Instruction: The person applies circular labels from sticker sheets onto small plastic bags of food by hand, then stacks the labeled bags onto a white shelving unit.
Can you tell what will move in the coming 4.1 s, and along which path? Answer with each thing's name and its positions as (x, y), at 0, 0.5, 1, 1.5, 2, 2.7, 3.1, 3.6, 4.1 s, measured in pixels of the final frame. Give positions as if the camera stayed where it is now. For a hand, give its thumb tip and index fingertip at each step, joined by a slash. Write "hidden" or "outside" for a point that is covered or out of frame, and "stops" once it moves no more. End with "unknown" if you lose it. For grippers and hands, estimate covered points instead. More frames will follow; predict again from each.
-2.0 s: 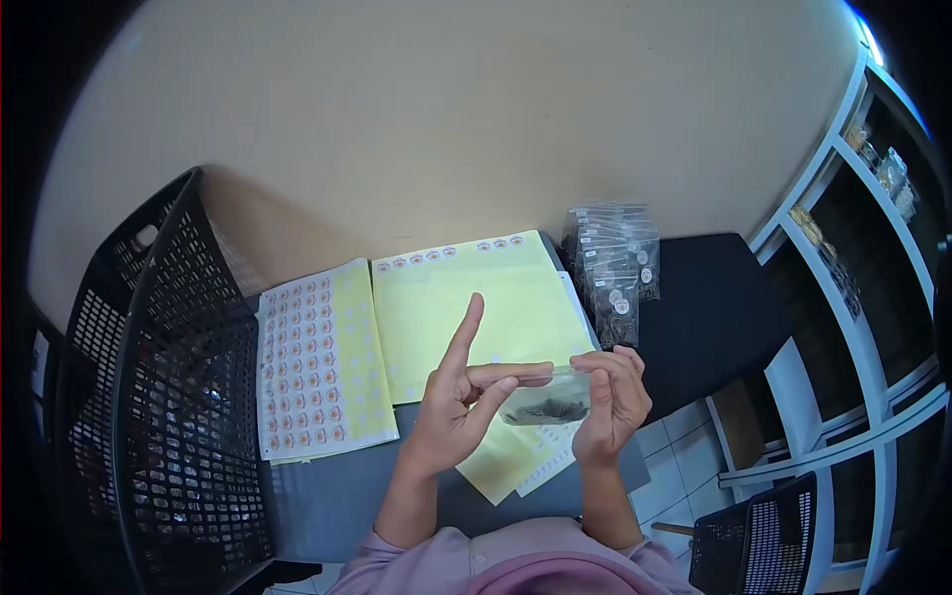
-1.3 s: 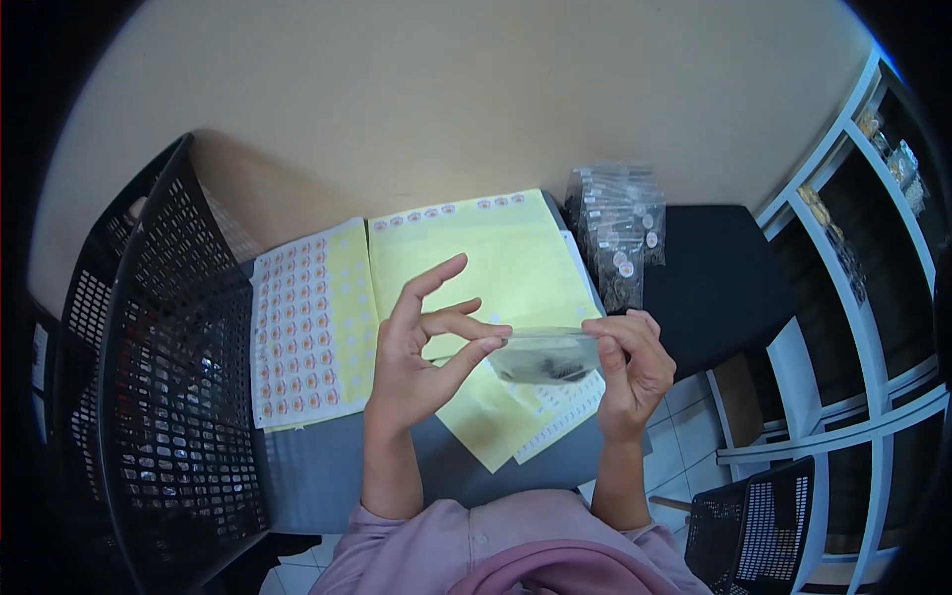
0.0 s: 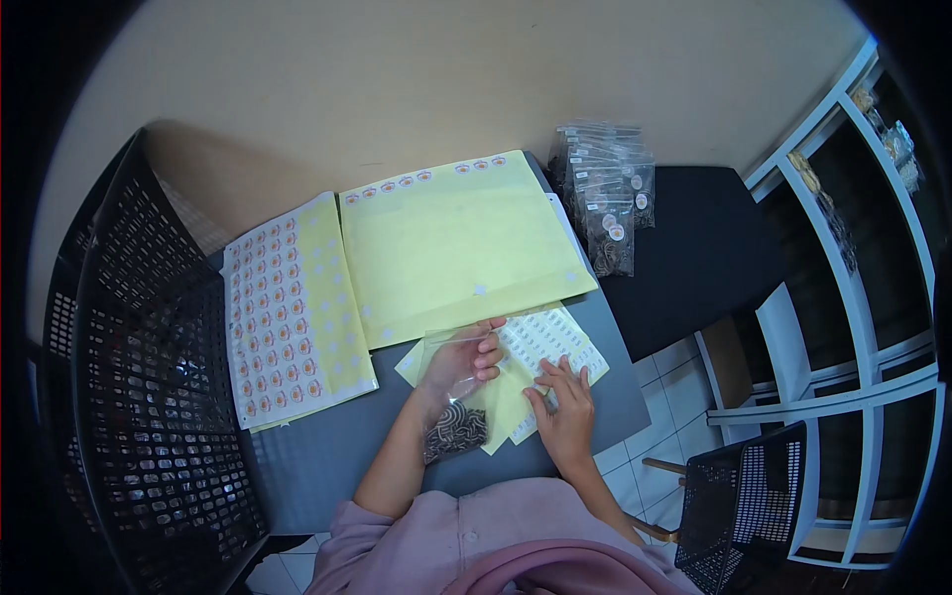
clear zip bag of dark striped snacks: (454, 397) (520, 369) (524, 354) (518, 334) (516, 334) (452, 327) (444, 319) (454, 315) (431, 294)
small white rectangular label: hidden hidden hidden (480, 330) (476, 330) (419, 310) (403, 300) (408, 300) (384, 283)
left hand: (481, 325)/(504, 322) (481, 334)/(465, 296) (504, 342)/(511, 319) (467, 334)/(487, 306) (470, 333)/(489, 308) (401, 305)/(415, 288) (414, 324)/(403, 276) (429, 319)/(413, 280) (426, 312)/(427, 294)
right hand: (530, 392)/(540, 382) (533, 422)/(585, 345) (553, 364)/(588, 331) (492, 331)/(496, 326) (483, 337)/(490, 330) (583, 329)/(579, 333) (549, 340)/(563, 337) (493, 330)/(500, 288) (504, 183)/(508, 166)

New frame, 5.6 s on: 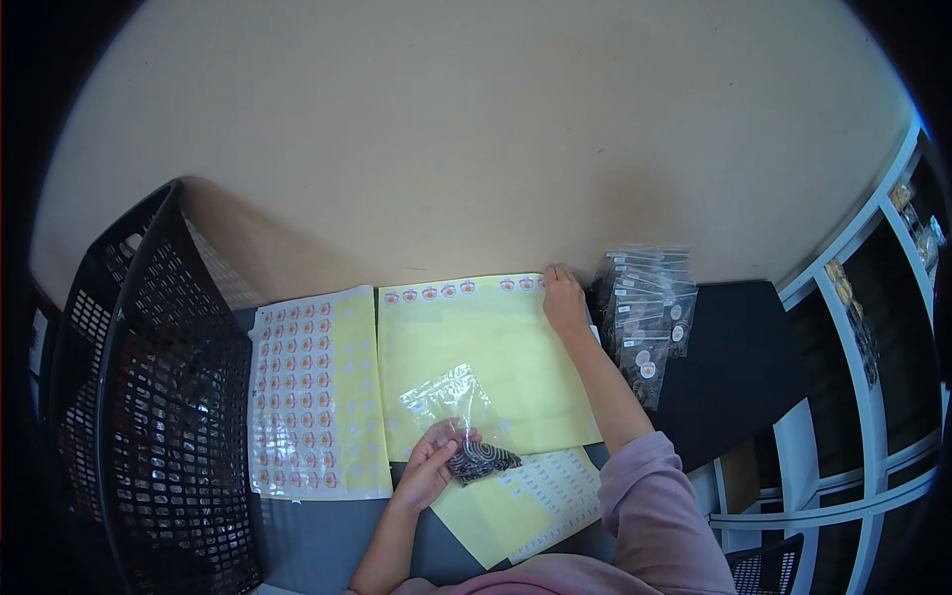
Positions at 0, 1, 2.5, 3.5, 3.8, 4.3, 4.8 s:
clear zip bag of dark striped snacks: (460, 424) (460, 424) (470, 432) (467, 438) (470, 446) (559, 498) (643, 488)
round white and red sticker: hidden hidden (465, 443) (465, 440) (468, 449) (565, 504) (654, 499)
small white rectangular label: (418, 405) (418, 403) (439, 401) (438, 404) (435, 416) (537, 471) (611, 466)
left hand: (453, 444)/(459, 421) (454, 443)/(450, 413) (455, 436)/(468, 418) (457, 438)/(471, 426) (465, 446)/(469, 430) (556, 506)/(546, 466) (642, 506)/(637, 469)
right hand: (549, 281)/(550, 279) (557, 296)/(552, 286) (477, 442)/(482, 428) (474, 440)/(477, 421) (481, 440)/(504, 396) (562, 498)/(600, 440) (656, 521)/(665, 481)

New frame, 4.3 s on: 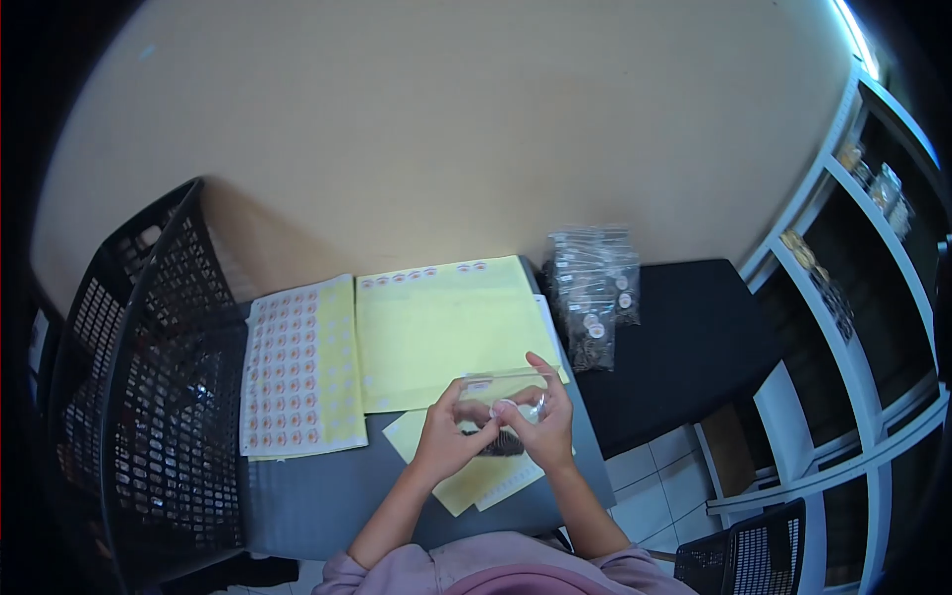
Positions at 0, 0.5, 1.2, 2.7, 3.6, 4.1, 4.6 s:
clear zip bag of dark striped snacks: (501, 412) (593, 406) (637, 300) hidden hidden hidden hidden
clear zip bag of dark striped snacks: hidden hidden hidden hidden hidden (100, 481) (59, 377)
round white and red sticker: (503, 408) (594, 409) (634, 297) hidden hidden hidden hidden
small white rectangular label: (479, 385) (547, 383) (609, 282) hidden hidden hidden hidden
left hand: (499, 420)/(488, 384) (586, 425)/(575, 389) (361, 523)/(325, 513) outside unknown
right hand: (501, 406)/(532, 357) (604, 441)/(607, 402) (631, 329)/(637, 318) (64, 358)/(47, 346) unknown

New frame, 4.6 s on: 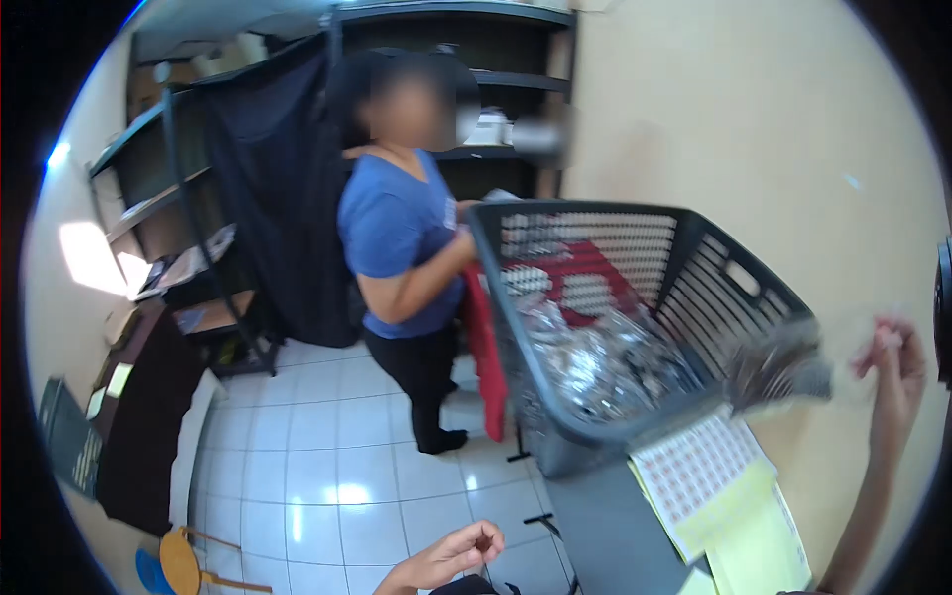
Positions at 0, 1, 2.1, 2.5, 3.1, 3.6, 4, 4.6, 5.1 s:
clear zip bag of dark striped snacks: (803, 361) outside (738, 591) (735, 594) outside (724, 581) (718, 590) (719, 592) outside
left hand: (472, 550)/(498, 550) outside/(756, 573) (753, 576)/(762, 548) (749, 569)/(757, 541) (725, 587)/(738, 573) (735, 567)/(742, 585) (728, 579)/outside (727, 582)/outside outside/(741, 590)
right hand: (879, 337)/(873, 323) (768, 588)/(765, 584) (758, 580)/(757, 578) (775, 587)/(760, 581) outside/(765, 585) outside outside outside outside

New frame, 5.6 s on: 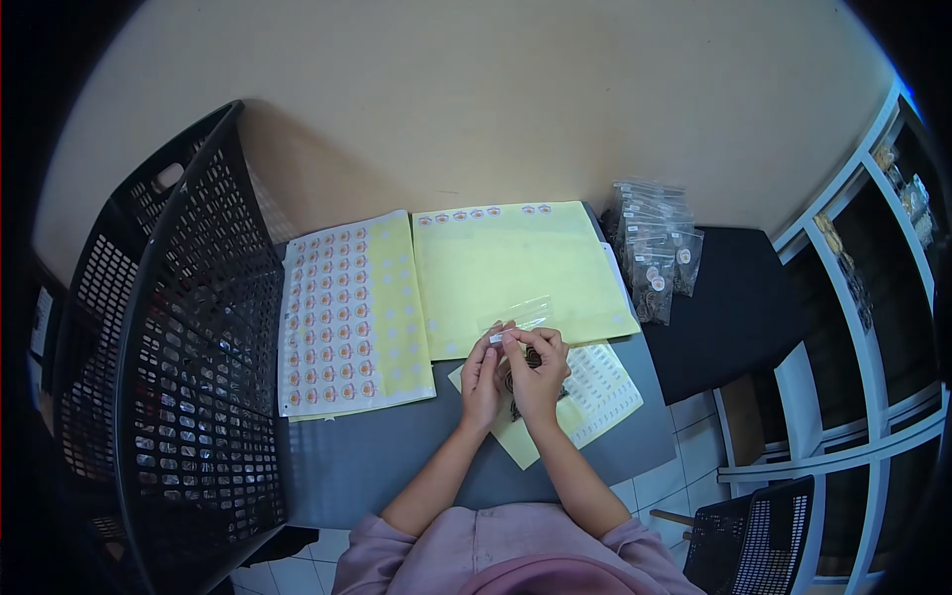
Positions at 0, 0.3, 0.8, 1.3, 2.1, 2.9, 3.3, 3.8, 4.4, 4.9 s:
clear zip bag of dark striped snacks: (522, 350) (521, 349) (521, 347) (520, 347) (526, 353) (501, 333) (476, 327) stops
small white rectangular label: (497, 338) (494, 338) (492, 338) (491, 339) (500, 342) (466, 302) hidden hidden hidden hidden
left hand: (490, 349)/(499, 324) (489, 349)/(498, 323) (489, 348)/(497, 323) (489, 347)/(497, 323) (493, 353)/(502, 326) (487, 347)/(486, 320) (463, 336)/(466, 316) (456, 329)/(465, 315) stops
right hand: (503, 342)/(508, 337) (501, 340)/(507, 338) (499, 339)/(506, 337) (493, 343)/(502, 338) (501, 347)/(521, 345) (520, 337)/(524, 335) (557, 244)/(563, 233) (552, 220)/(552, 199) (552, 221)/(550, 208) (551, 226)/(553, 198)

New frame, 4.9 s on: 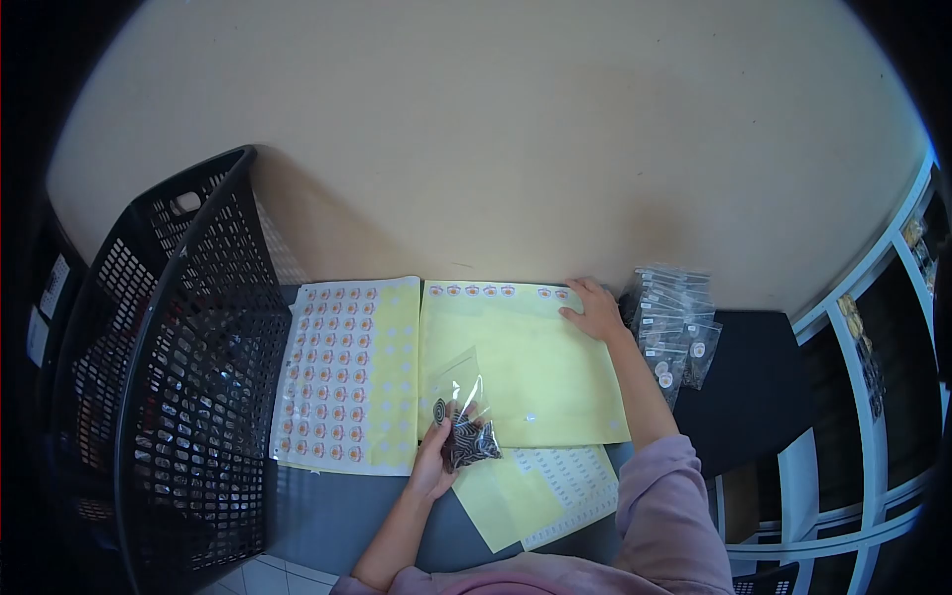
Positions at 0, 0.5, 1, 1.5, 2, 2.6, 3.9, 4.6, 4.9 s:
round white and red sticker: (562, 293) (562, 293) (562, 293) (562, 293) (558, 296) (556, 294) (546, 293) stops
left hand: (443, 417)/(459, 402) (469, 418)/(415, 375) (564, 317)/(559, 290) (575, 306)/(569, 288) (573, 308)/(569, 299) (570, 305)/(565, 301) (555, 293)/(551, 293) (548, 292)/(544, 294) (545, 294)/(542, 294)
right hand: (563, 312)/(570, 281) (567, 315)/(595, 285) (574, 300)/(583, 289) (583, 292)/(581, 285) (579, 298)/(577, 287) (578, 304)/(582, 288) stops

